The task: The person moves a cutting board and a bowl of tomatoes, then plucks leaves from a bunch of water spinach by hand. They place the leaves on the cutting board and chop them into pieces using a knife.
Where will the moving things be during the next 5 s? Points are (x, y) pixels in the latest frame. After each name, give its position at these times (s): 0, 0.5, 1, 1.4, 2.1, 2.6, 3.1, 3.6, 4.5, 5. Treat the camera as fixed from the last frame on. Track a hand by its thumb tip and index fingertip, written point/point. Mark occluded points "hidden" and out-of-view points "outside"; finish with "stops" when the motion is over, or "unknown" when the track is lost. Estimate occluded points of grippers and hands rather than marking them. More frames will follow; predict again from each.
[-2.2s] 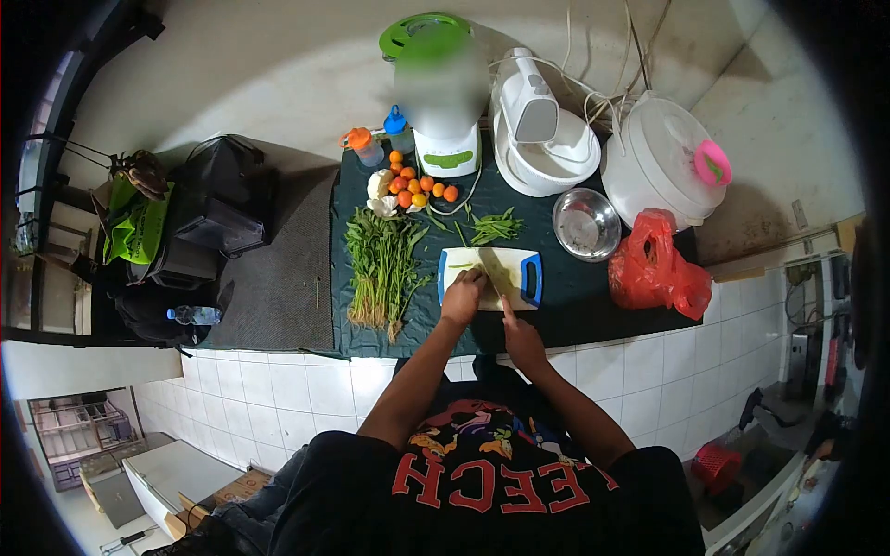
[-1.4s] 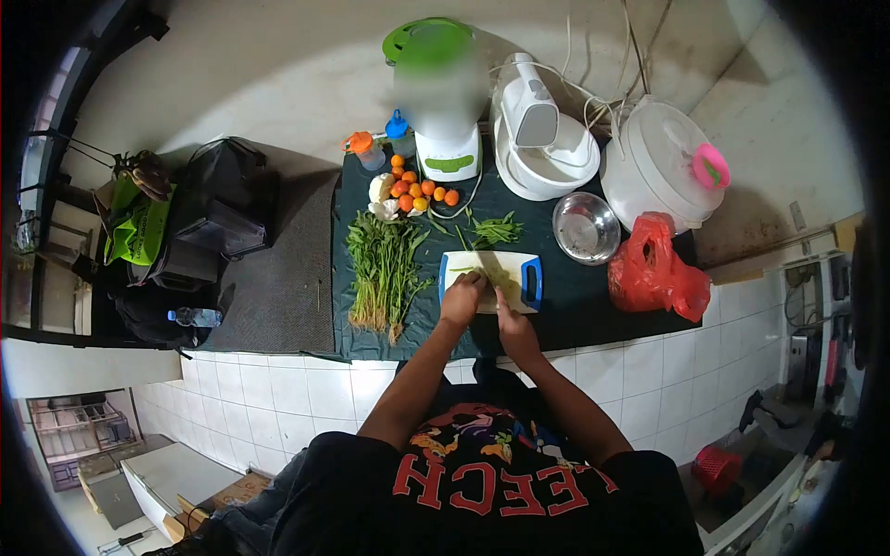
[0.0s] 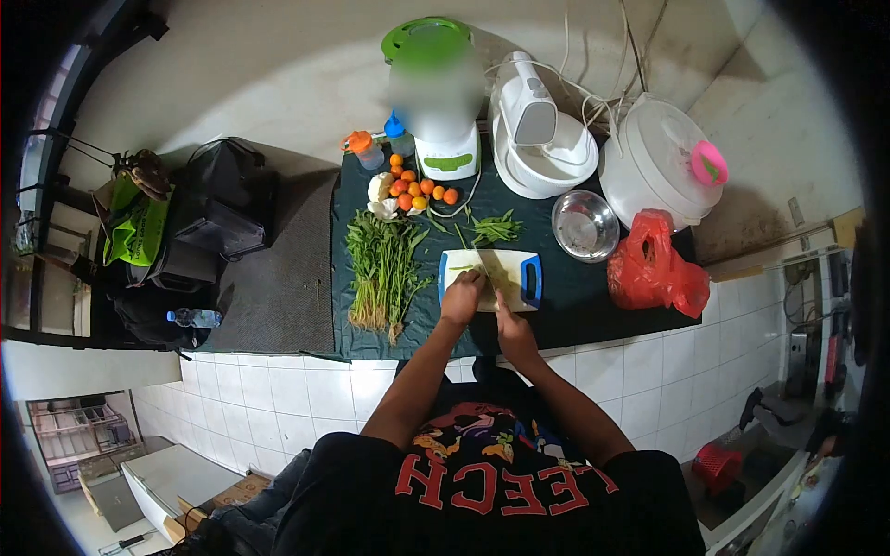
right hand: (500, 312)/(501, 286) (499, 308)/(501, 281) (496, 301)/(498, 274) (497, 310)/(501, 283) (493, 303)/(496, 277) (494, 307)/(497, 283) (495, 308)/(497, 285) (493, 306)/(497, 283) (491, 291)/(495, 268) (493, 295)/(494, 273)

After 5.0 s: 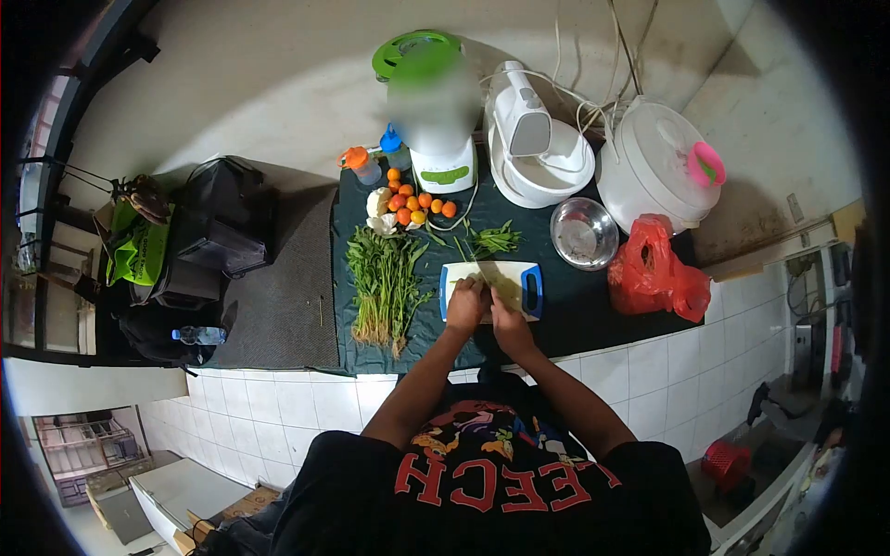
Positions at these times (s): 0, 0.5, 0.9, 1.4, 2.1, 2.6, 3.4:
left hand: (485, 289)/(482, 284) (485, 293)/(483, 288) (482, 289)/(479, 284) (481, 289)/(478, 283) (481, 286)/(477, 287) (484, 289)/(479, 288) (462, 289)/(462, 275)

